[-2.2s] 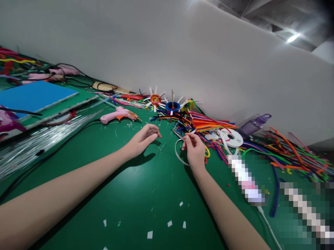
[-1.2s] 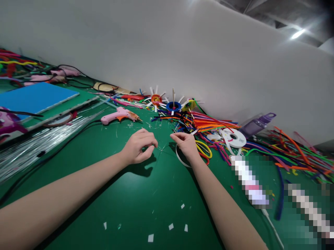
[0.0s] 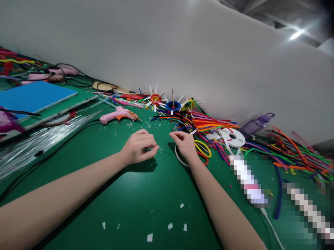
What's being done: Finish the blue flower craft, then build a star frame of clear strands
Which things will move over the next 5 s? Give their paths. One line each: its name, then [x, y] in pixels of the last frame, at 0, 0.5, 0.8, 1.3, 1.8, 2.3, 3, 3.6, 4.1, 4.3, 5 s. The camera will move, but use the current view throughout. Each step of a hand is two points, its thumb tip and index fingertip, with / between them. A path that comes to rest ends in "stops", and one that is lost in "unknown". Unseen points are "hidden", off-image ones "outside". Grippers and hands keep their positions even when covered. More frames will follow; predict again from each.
star frame of clear strands: [161, 149] [161, 149] [161, 149] [161, 149] [161, 149] [161, 149] [165, 147] [183, 144] [176, 150] [176, 151] [171, 140]
left hand: [157, 147]/[154, 151] [157, 146]/[154, 150] [156, 147]/[154, 150] [156, 146]/[153, 150] [156, 145]/[151, 150] [156, 144]/[151, 149] [152, 137]/[150, 144] [161, 138]/[164, 138] [172, 150]/[176, 151] [173, 153]/[173, 153] [170, 141]/[170, 141]
right hand: [170, 134]/[169, 136] [171, 134]/[169, 136] [170, 134]/[169, 136] [171, 134]/[169, 135] [171, 133]/[170, 135] [171, 133]/[170, 135] [177, 129]/[175, 131] [191, 118]/[189, 122] [187, 120]/[184, 124] [187, 120]/[184, 124] [198, 138]/[199, 138]

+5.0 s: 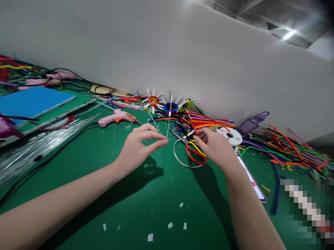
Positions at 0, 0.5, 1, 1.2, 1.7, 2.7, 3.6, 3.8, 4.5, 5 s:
scissors with red and yellow handles: [190, 146] [190, 146] [190, 146] [190, 146] [190, 146] [190, 146] [194, 133] [200, 129] [190, 137] [183, 141]
star frame of clear strands: [168, 140] [170, 137] [169, 139] [168, 141] [166, 140] [168, 141] [161, 129] [159, 129] [159, 131] [160, 135]
left hand: [167, 141]/[167, 141] [169, 139]/[169, 141] [170, 140]/[172, 140] [171, 141]/[172, 141] [164, 134]/[164, 145] [162, 142]/[164, 143] [157, 131]/[159, 131] [157, 129]/[157, 128] [159, 131]/[157, 127] [161, 133]/[157, 133]
right hand: [195, 138]/[196, 137] [184, 139]/[181, 138] [174, 146]/[172, 138] [171, 147]/[170, 141] [170, 147]/[170, 145] [197, 134]/[196, 135] [195, 139]/[201, 139] [198, 134]/[201, 132] [186, 147]/[193, 137] [179, 153]/[185, 140]

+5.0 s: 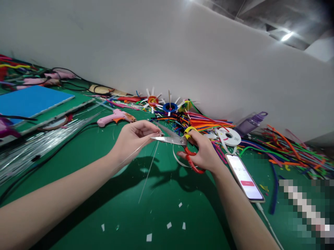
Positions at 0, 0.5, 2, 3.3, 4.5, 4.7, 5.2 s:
scissors with red and yellow handles: [183, 141] [181, 142] [182, 142] [184, 142] [183, 143] [182, 142] [194, 130]
left hand: [160, 133]/[157, 134] [162, 140]/[160, 137] [158, 139]/[161, 137] [158, 133]/[155, 132] [159, 133]/[158, 132] [160, 134]/[158, 131] [163, 138]/[160, 136]
right hand: [178, 154]/[184, 141] [176, 154]/[183, 141] [178, 153]/[184, 143] [180, 156]/[194, 151] [178, 154]/[194, 152] [178, 154]/[194, 153] [186, 138]/[192, 137]

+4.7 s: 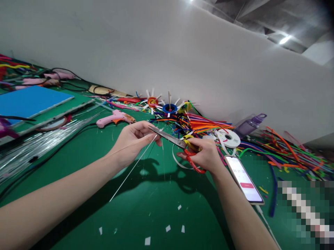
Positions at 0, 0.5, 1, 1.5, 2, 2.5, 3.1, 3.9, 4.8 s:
scissors with red and yellow handles: [182, 144] [193, 132] [197, 128] [198, 141] [192, 144] [191, 144] [190, 145] [201, 129] [208, 130]
star frame of clear strands: [159, 133] [163, 139] [165, 140] [165, 141] [166, 142] [166, 142] [165, 142] [162, 137] [157, 132]
left hand: [159, 136]/[158, 132] [163, 139]/[160, 138] [164, 141]/[161, 139] [163, 143]/[162, 135] [166, 145]/[162, 137] [165, 145]/[162, 136] [164, 144]/[162, 137] [161, 138]/[159, 134] [157, 132]/[156, 132]
right hand: [177, 156]/[193, 154] [185, 139]/[192, 139] [189, 136]/[200, 133] [199, 146]/[201, 134] [196, 146]/[195, 137] [196, 146]/[195, 139] [198, 145]/[197, 143] [192, 139]/[203, 129] [197, 132]/[201, 135]

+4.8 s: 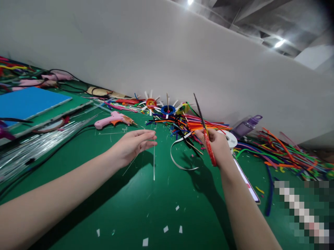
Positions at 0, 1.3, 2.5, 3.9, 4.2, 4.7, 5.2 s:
scissors with red and yellow handles: [205, 132] [179, 143] [177, 145] [185, 142] [181, 144] [178, 145] [177, 145]
star frame of clear strands: [155, 133] [163, 154] [161, 154] [163, 151] [158, 146] [160, 149] [161, 149]
left hand: [156, 133]/[155, 134] [168, 155]/[167, 159] [167, 158]/[167, 162] [166, 151]/[164, 155] [161, 144]/[159, 147] [163, 147]/[164, 152] [164, 149]/[165, 152]
right hand: [195, 134]/[198, 136] [165, 156]/[171, 149] [162, 156]/[169, 150] [170, 148]/[174, 145] [165, 154]/[173, 148] [162, 152]/[169, 148] [161, 151]/[168, 149]

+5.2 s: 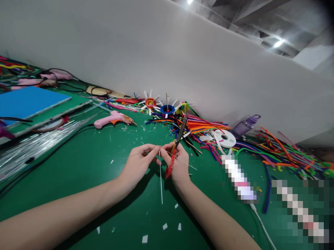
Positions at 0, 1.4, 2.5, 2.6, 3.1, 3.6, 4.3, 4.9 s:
scissors with red and yellow handles: [176, 144] [179, 144] [179, 144] [180, 144] [179, 145] [179, 147] [187, 138] [183, 144]
star frame of clear strands: [160, 148] [161, 150] [161, 150] [161, 150] [151, 142] [154, 146] [164, 147] [158, 150]
left hand: [163, 148]/[164, 151] [162, 148]/[164, 154] [162, 149]/[163, 151] [162, 149]/[164, 151] [152, 142]/[152, 142] [154, 144]/[154, 145] [159, 147]/[163, 148] [159, 147]/[159, 150]
right hand: [160, 150]/[167, 148] [164, 148]/[171, 147] [165, 148]/[170, 147] [165, 148]/[170, 148] [161, 153]/[169, 149] [160, 154]/[167, 150] [171, 144]/[174, 144] [165, 149]/[172, 146]

